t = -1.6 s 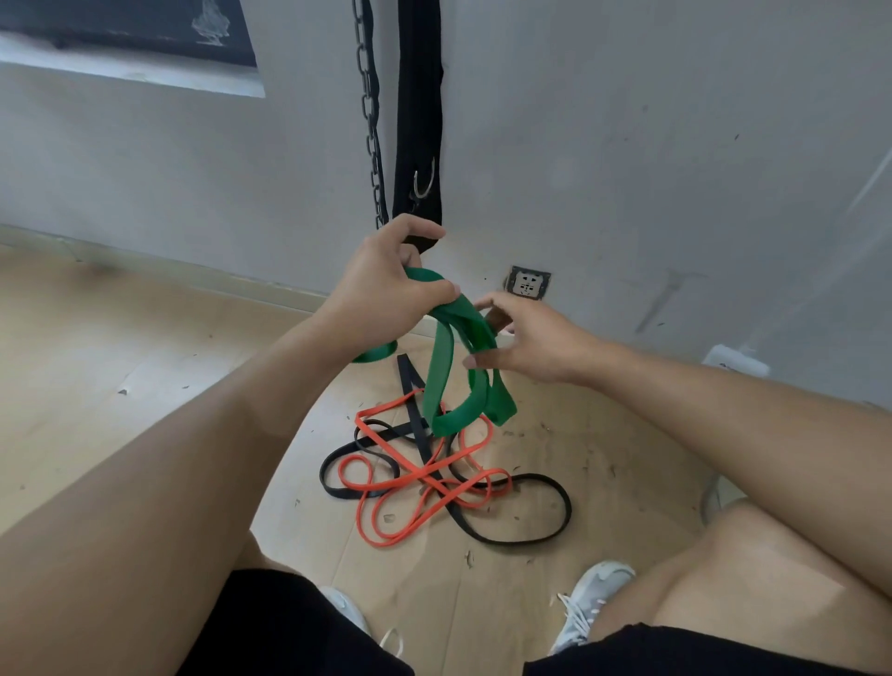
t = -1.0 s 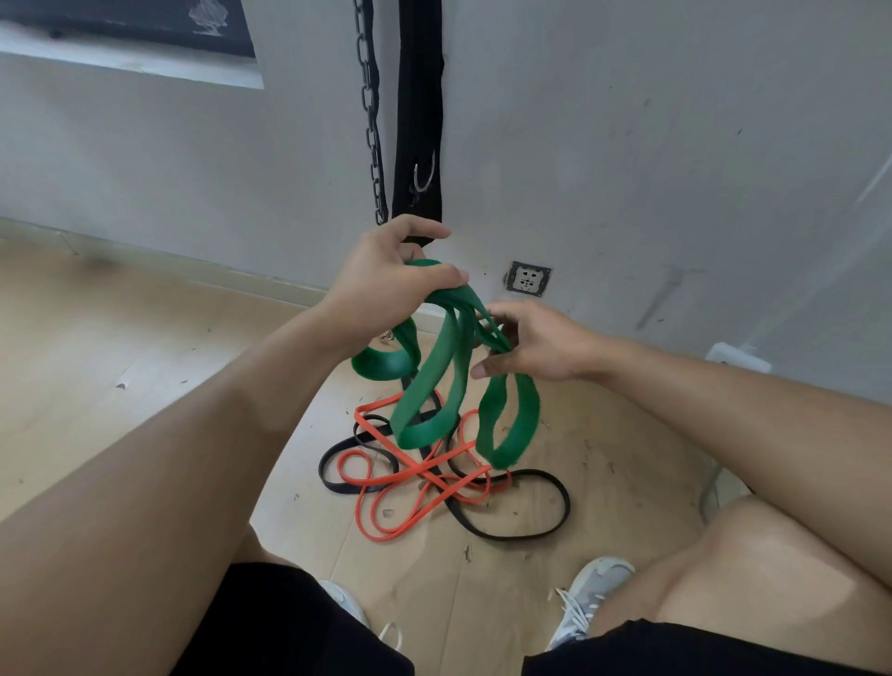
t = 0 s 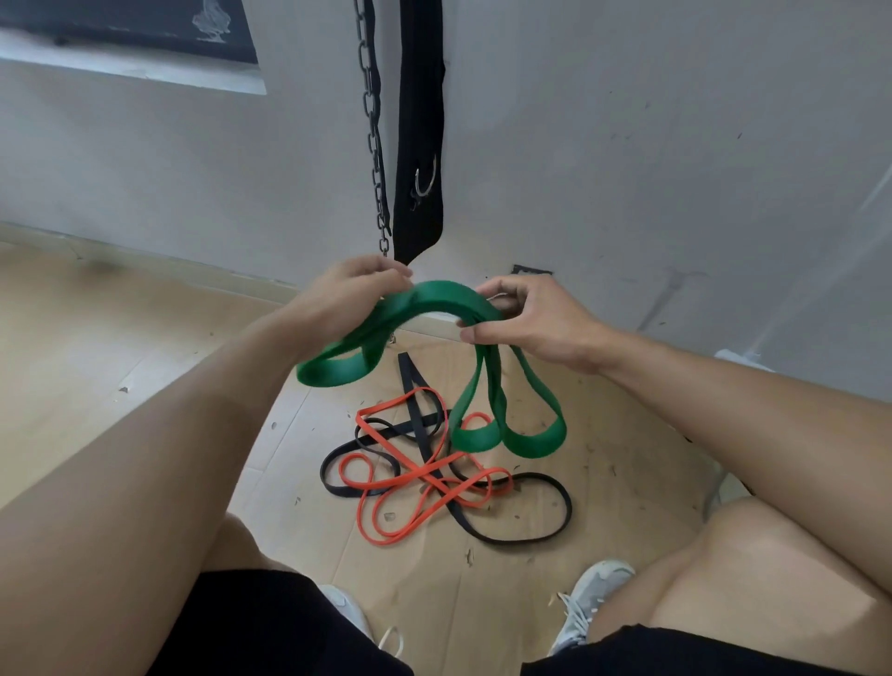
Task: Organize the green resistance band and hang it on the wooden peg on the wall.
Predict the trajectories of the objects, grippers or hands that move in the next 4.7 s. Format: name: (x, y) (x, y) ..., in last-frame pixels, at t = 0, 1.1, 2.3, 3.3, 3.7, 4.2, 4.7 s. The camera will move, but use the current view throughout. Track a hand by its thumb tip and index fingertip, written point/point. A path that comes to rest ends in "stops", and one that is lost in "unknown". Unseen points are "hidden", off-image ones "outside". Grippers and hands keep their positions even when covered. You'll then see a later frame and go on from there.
green resistance band: (443, 301) (465, 321) (469, 295) (465, 320) (455, 310) (454, 296) (454, 274)
left hand: (414, 282)/(417, 283) (469, 335)/(464, 272) (460, 320)/(439, 242) (472, 332)/(460, 318) (441, 285)/(440, 291) (433, 268)/(429, 282) (427, 263)/(423, 278)
right hand: (466, 336)/(462, 310) (479, 354)/(473, 301) (473, 314)/(500, 290) (483, 344)/(497, 311) (469, 344)/(468, 324) (468, 348)/(459, 338) (490, 324)/(465, 320)

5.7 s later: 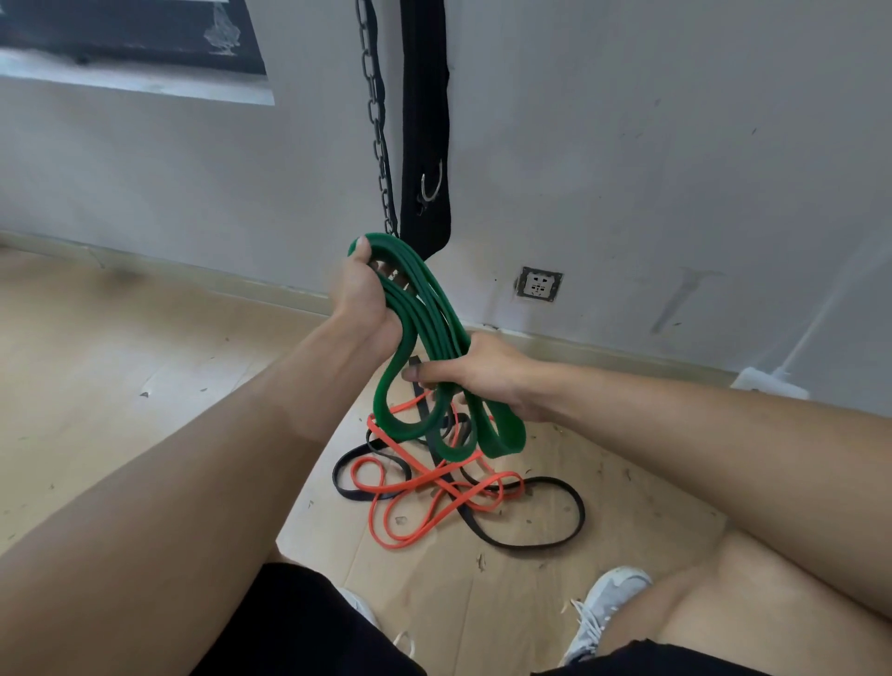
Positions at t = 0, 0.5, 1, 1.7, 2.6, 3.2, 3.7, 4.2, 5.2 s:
green resistance band: (429, 318) (457, 319) (468, 301) (471, 289) (528, 170) outside outside outside outside
left hand: (371, 243)/(402, 254) (427, 272)/(432, 268) (467, 266)/(464, 254) (471, 281)/(475, 258) (495, 170)/(490, 125) outside outside outside outside
right hand: (405, 379)/(428, 378) (488, 385)/(471, 371) (459, 297)/(507, 215) (471, 312)/(512, 291) (539, 167)/(571, 148) outside unknown

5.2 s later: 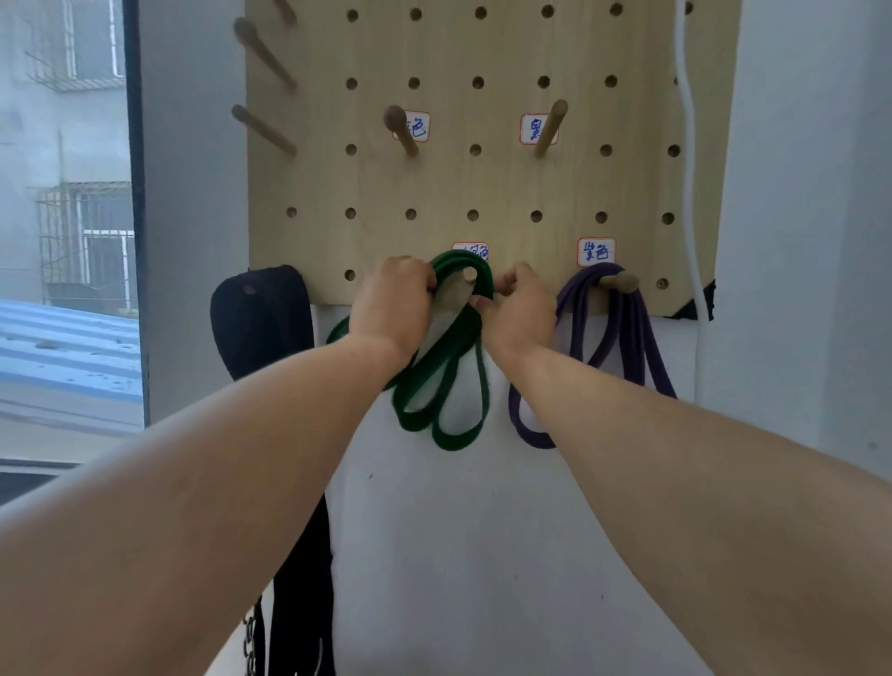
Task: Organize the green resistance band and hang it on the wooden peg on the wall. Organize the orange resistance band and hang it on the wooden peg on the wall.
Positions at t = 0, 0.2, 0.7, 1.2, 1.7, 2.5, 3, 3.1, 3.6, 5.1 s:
green resistance band: (457, 334) (465, 334) (474, 335) (471, 347) (452, 355) hidden hidden hidden hidden hidden
left hand: (424, 285)/(434, 291) (442, 313)/(442, 296) (434, 310)/(453, 257) (451, 340)/(450, 267) (428, 434)/(427, 346) outside outside outside outside outside
right hand: (478, 297)/(493, 285) (493, 293)/(482, 252) (488, 273)/(476, 255) (481, 278)/(480, 251) (499, 336)/(487, 297) outside outside outside outside outside

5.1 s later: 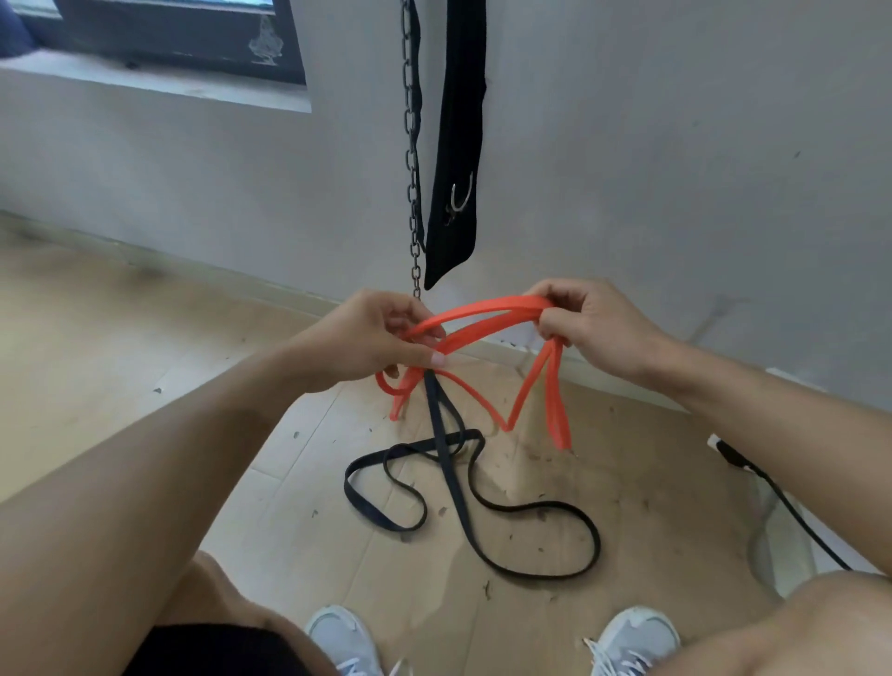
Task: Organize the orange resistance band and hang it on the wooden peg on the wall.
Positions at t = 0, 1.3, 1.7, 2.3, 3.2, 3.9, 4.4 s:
orange resistance band: (481, 323) (481, 339) (467, 340) (463, 393) (461, 307) (470, 323) (472, 312)
left hand: (445, 365)/(441, 346) (426, 309)/(422, 332) (381, 277)/(386, 296) (481, 338)/(457, 376) (451, 287)/(456, 338) (432, 310)/(426, 346) (447, 335)/(431, 336)
right hand: (540, 324)/(517, 325) (495, 376)/(505, 367) (504, 389)/(510, 383) (464, 372)/(487, 336) (490, 299)/(458, 283) (510, 355)/(519, 342) (513, 359)/(514, 340)

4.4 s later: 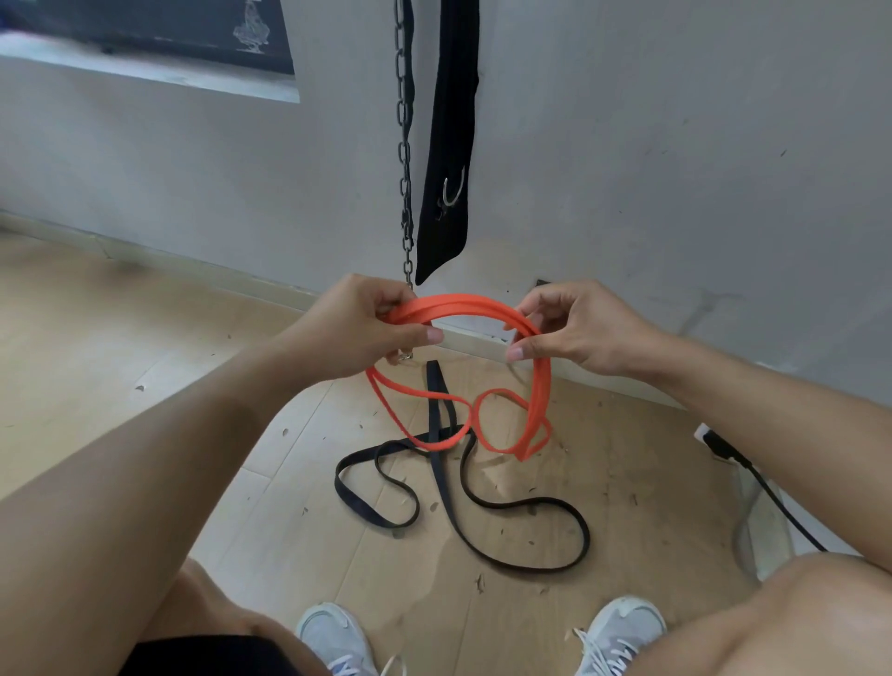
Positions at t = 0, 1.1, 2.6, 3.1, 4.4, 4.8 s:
orange resistance band: (466, 307) (495, 329) (470, 295) (471, 284) (451, 323) (493, 395)
left hand: (442, 330)/(425, 331) (496, 308)/(476, 329) (442, 278)/(444, 326) (472, 250)/(459, 275) (323, 225)/(321, 241) (462, 303)/(443, 306)
right hand: (508, 354)/(508, 335) (480, 391)/(485, 381) (509, 335)/(492, 318) (470, 368)/(459, 360) (462, 356)/(464, 352) (464, 365)/(475, 332)

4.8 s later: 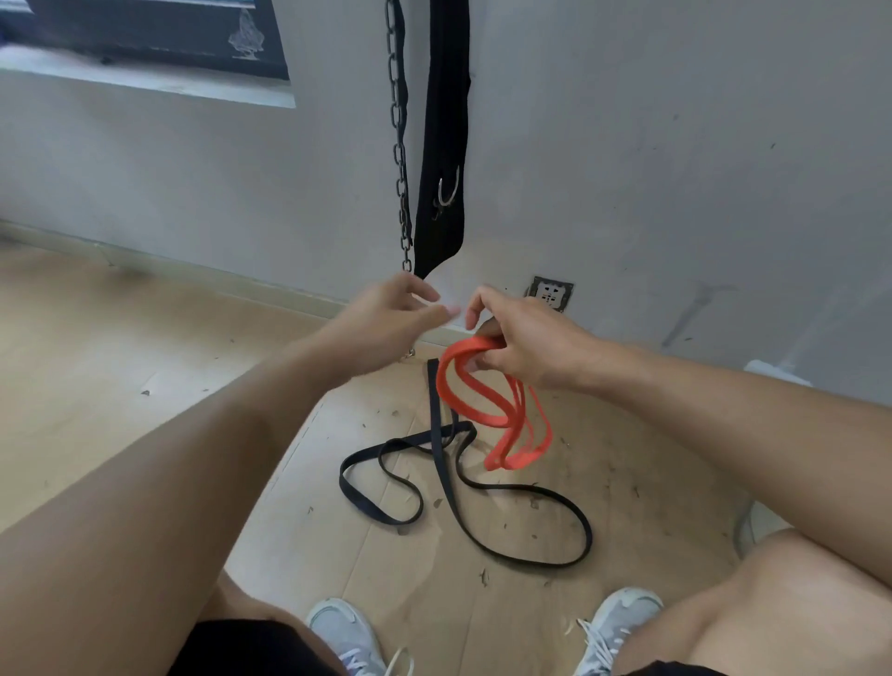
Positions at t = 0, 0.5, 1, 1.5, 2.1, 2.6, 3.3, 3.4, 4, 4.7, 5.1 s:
orange resistance band: (491, 390) (452, 389) (436, 358) (436, 377) (440, 371) (450, 367) (439, 350) (439, 351) (443, 334) (458, 317) (459, 346)
left hand: (458, 301)/(440, 305) (487, 328)/(480, 303) (432, 328)/(451, 327) (461, 339)/(459, 327) (460, 327)/(453, 333) (465, 316)/(465, 331) (458, 342)/(449, 341) (457, 343)/(451, 338) (444, 338)/(438, 331) (457, 319)/(453, 324) (463, 319)/(438, 355)
right hand: (461, 362)/(471, 330) (460, 385)/(469, 349) (458, 400)/(466, 390) (446, 388)/(437, 380) (455, 388)/(454, 374) (460, 383)/(449, 371) (441, 376)/(441, 363) (441, 371)/(441, 367) (450, 358)/(443, 349) (469, 344)/(466, 332) (467, 363)/(454, 345)

